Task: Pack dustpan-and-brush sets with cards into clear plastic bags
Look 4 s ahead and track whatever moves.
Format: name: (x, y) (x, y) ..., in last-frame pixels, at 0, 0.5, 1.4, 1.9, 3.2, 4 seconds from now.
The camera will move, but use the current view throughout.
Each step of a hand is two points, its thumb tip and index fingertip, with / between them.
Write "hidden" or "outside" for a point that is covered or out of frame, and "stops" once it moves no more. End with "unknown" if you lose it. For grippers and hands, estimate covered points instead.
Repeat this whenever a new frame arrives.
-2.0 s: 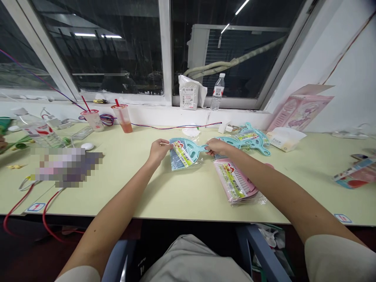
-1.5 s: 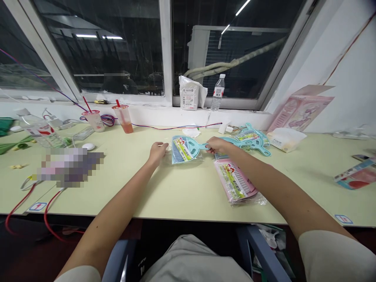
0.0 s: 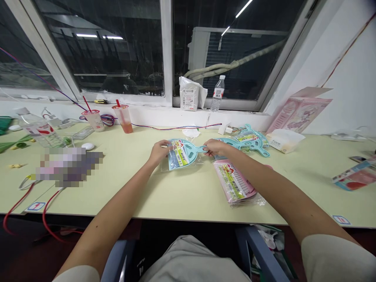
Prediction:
blue dustpan-and-brush set in clear bag: (183, 153) (184, 152) (172, 163) (178, 164) (178, 165) (181, 167)
left hand: (176, 146)/(173, 145) (172, 143)/(167, 141) (163, 147)/(162, 142) (167, 148)/(168, 146) (169, 155)/(172, 153) (175, 161)/(181, 159)
right hand: (203, 151)/(203, 151) (204, 151)/(204, 151) (177, 161)/(177, 165) (189, 149)/(191, 143) (193, 155)/(189, 149) (192, 152)/(187, 155)

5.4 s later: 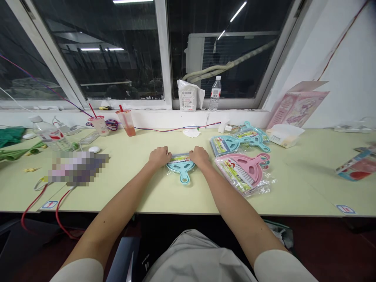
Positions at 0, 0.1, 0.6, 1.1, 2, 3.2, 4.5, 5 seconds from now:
left hand: (169, 153)/(167, 155) (169, 154)/(166, 154) (164, 156)/(163, 154) (164, 156)/(168, 153) (163, 157)/(171, 158) (174, 160)/(176, 162) (163, 158)/(169, 159) (163, 158)/(168, 161)
right hand: (192, 152)/(194, 152) (191, 152)/(194, 152) (193, 153)/(195, 151) (194, 153)/(195, 151) (194, 153)/(190, 155) (184, 158)/(180, 160) (195, 154)/(196, 151) (195, 152)/(195, 150)

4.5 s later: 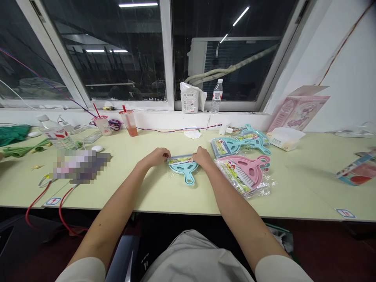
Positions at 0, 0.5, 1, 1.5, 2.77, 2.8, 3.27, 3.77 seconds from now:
blue dustpan-and-brush set in clear bag: (183, 166) (184, 165) (177, 158) (180, 152) (166, 138) stops
left hand: (164, 158)/(170, 159) (164, 159)/(169, 161) (158, 157)/(161, 159) (171, 161)/(173, 158) (164, 146)/(168, 144) (163, 145)/(168, 143) (167, 145)/(170, 143) (170, 147)/(173, 147)
right hand: (195, 155)/(197, 153) (196, 153)/(196, 151) (192, 147)/(190, 149) (193, 151)/(193, 150) (193, 154)/(189, 152) stops

